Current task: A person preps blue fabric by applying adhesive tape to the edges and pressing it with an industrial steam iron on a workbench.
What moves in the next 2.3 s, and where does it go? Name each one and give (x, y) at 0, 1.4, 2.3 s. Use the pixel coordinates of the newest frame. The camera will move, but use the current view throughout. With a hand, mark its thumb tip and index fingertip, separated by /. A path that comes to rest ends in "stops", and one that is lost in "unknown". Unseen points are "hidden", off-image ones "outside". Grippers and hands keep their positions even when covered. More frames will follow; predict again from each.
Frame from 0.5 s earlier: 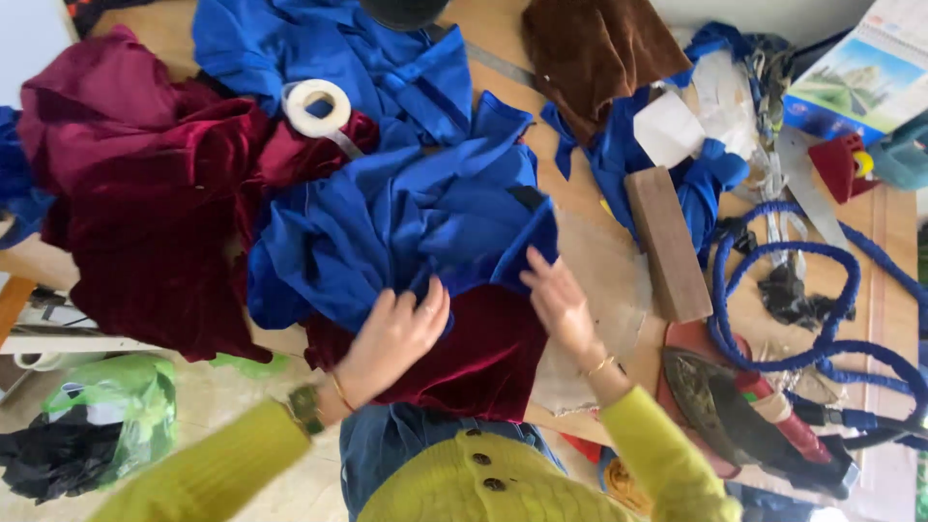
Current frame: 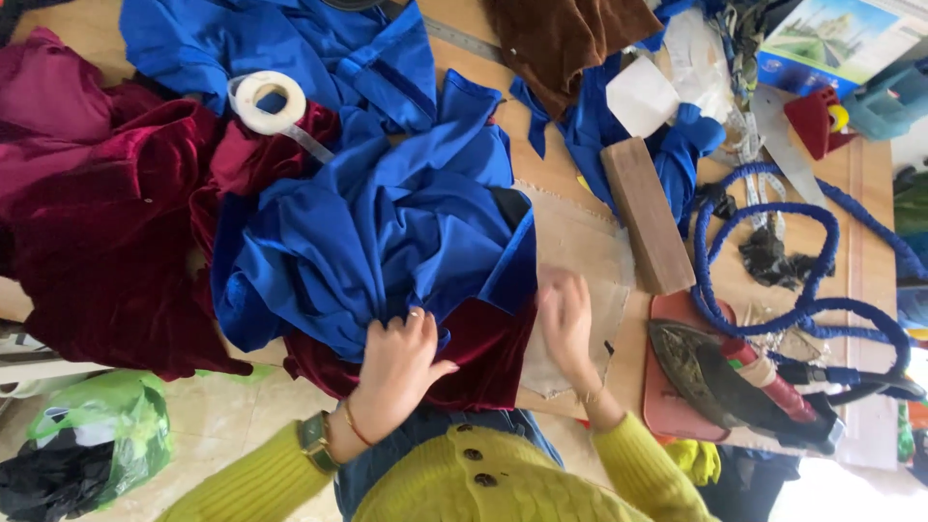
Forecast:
left hand: (447, 366)/(427, 321) (415, 348)/(425, 332) (449, 298)/(439, 289)
right hand: (541, 288)/(538, 274) (484, 318)/(487, 283) (626, 263)/(628, 263)

